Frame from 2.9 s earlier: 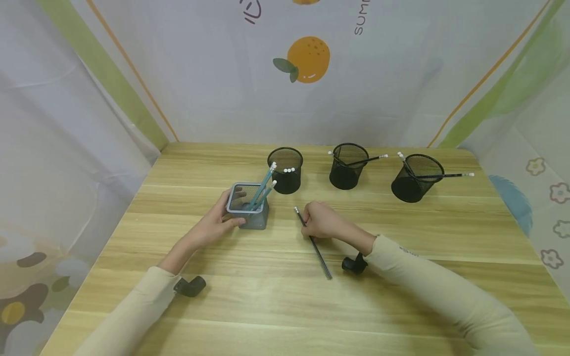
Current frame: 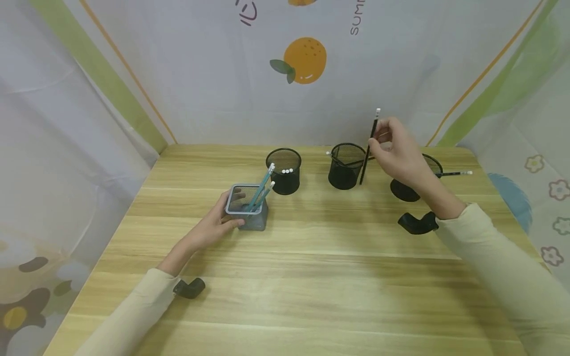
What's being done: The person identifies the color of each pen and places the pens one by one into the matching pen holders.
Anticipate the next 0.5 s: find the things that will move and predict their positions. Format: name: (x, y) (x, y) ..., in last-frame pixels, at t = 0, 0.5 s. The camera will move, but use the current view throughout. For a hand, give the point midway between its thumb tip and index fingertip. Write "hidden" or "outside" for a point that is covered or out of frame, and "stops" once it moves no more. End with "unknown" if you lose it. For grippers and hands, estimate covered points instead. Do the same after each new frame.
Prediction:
black pencil with white eraser: (370, 146) (367, 132)
right hand: (368, 137) (368, 122)

